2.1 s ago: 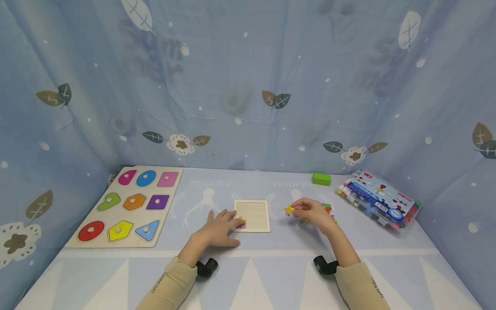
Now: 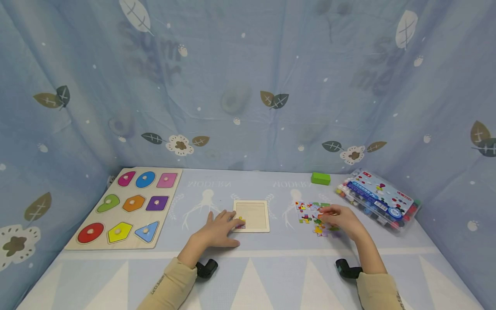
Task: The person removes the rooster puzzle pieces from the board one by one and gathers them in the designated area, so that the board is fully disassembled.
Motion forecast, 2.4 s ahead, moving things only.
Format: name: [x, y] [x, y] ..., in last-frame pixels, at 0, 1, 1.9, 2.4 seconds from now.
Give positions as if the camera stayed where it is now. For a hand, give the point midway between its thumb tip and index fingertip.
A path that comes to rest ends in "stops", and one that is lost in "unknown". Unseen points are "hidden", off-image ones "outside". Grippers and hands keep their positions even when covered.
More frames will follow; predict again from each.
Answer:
right hand: [318, 215] [290, 204] [247, 210] [239, 222]

